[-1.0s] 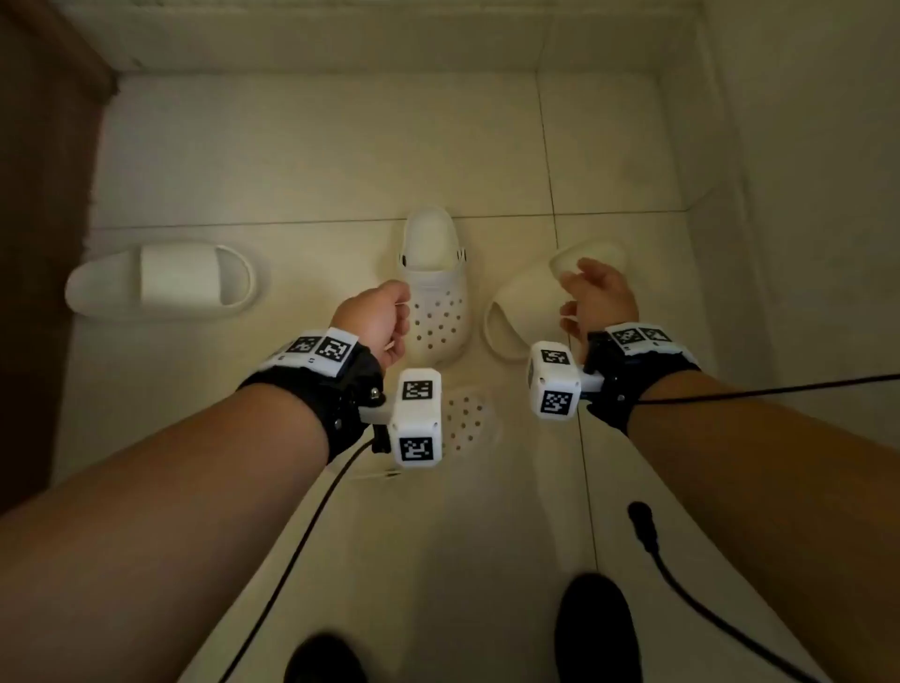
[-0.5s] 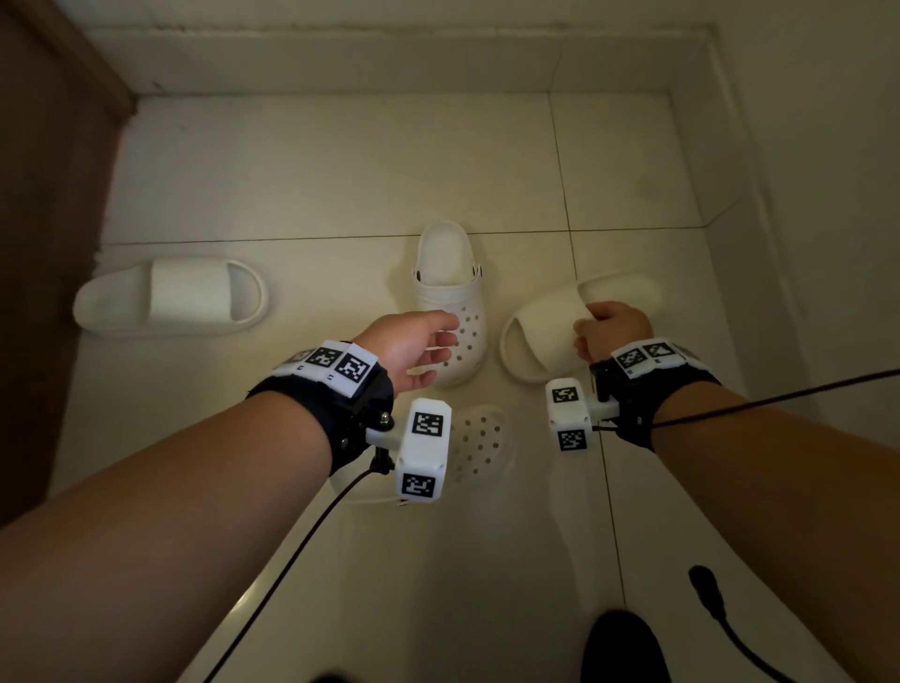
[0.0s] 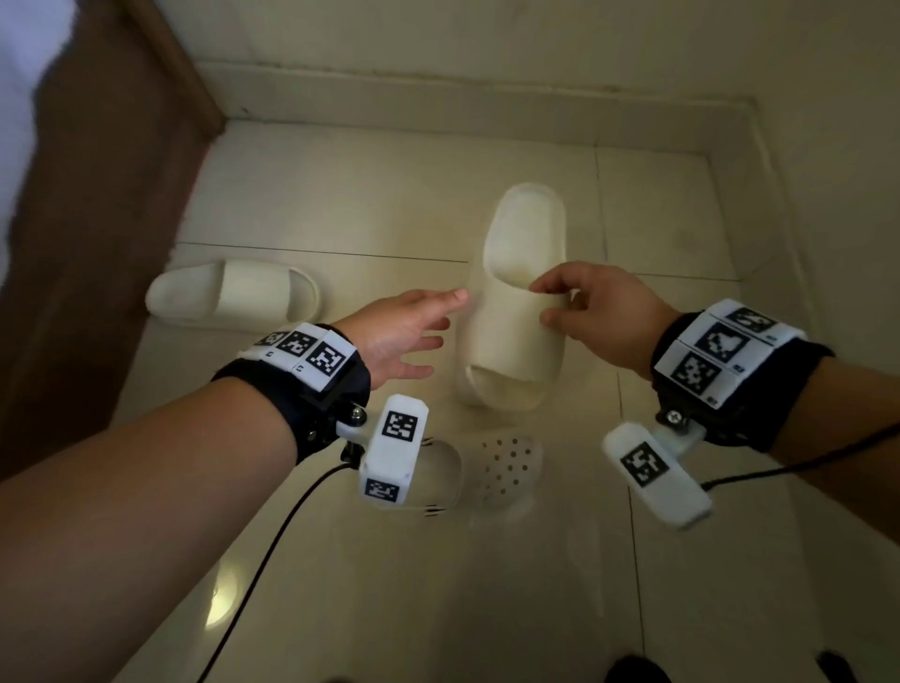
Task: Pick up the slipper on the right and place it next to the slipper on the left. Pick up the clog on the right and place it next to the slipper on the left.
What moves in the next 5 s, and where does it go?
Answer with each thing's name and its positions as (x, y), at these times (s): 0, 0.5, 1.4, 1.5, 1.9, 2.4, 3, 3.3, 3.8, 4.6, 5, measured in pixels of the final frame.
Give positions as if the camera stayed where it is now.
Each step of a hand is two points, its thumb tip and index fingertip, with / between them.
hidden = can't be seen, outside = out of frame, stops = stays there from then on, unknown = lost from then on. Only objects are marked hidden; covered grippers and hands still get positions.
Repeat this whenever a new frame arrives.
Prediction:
cream slide slipper: (516, 299) (317, 415) (223, 378) (217, 371) (209, 364) stops
white perforated clog: (488, 325) (488, 325) (488, 325) (488, 325) (488, 325) (488, 325) (488, 325) (488, 325) (487, 319) (291, 455) (189, 463)
left hand: (468, 295)/(459, 302) (283, 396)/(294, 398) (194, 390)/(204, 397) (192, 383)/(200, 391) (189, 381)/(190, 389) (182, 379)/(195, 392) (305, 329)/(308, 335) (365, 340)/(375, 351) (394, 371)/(401, 379) (256, 458)/(272, 456) (162, 484)/(179, 471)
right hand: (544, 307)/(528, 286) (352, 410)/(314, 402) (293, 392)/(308, 380) (289, 387)/(304, 376) (268, 376)/(303, 363) (309, 364)/(319, 353) (469, 276)/(469, 278) (474, 317)/(483, 301) (498, 311)/(483, 303) (288, 456)/(246, 448) (379, 487)/(379, 458)

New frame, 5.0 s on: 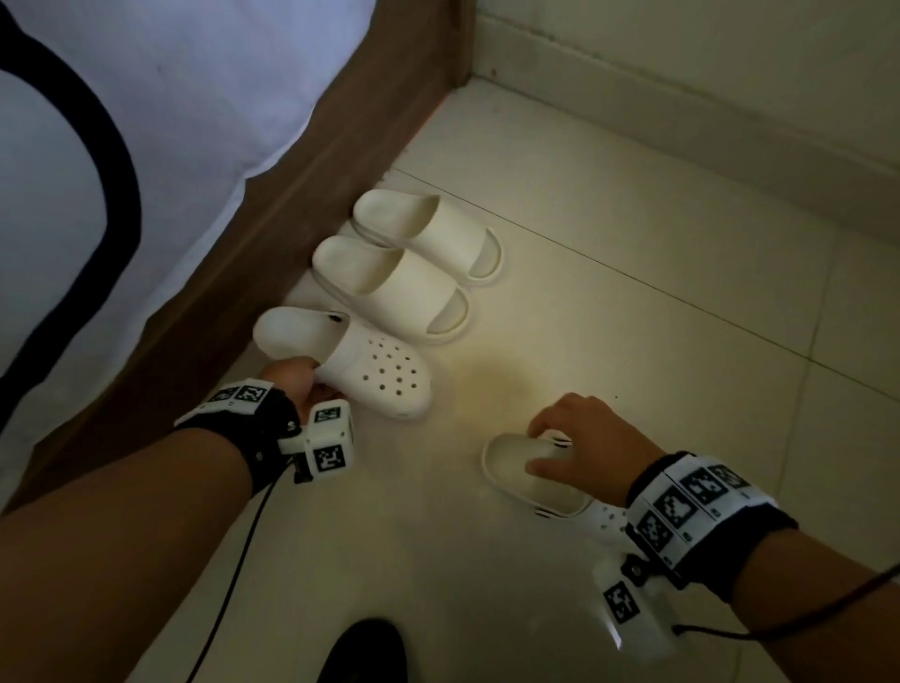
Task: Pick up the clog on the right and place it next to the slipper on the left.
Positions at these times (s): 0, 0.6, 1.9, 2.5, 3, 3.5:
white perforated clog: (568, 489) (578, 483) (465, 490) (289, 436) (296, 414) (299, 413)
left hand: (327, 368)/(343, 363) (311, 348)/(326, 355) (432, 477)/(435, 475) (249, 449)/(258, 454) (257, 419)/(258, 425) (223, 414)/(248, 435)
right hand: (526, 464)/(527, 436) (578, 542)/(585, 432) (487, 520)/(498, 482) (471, 489)/(468, 458) (496, 475)/(490, 464) (497, 461)/(489, 449)

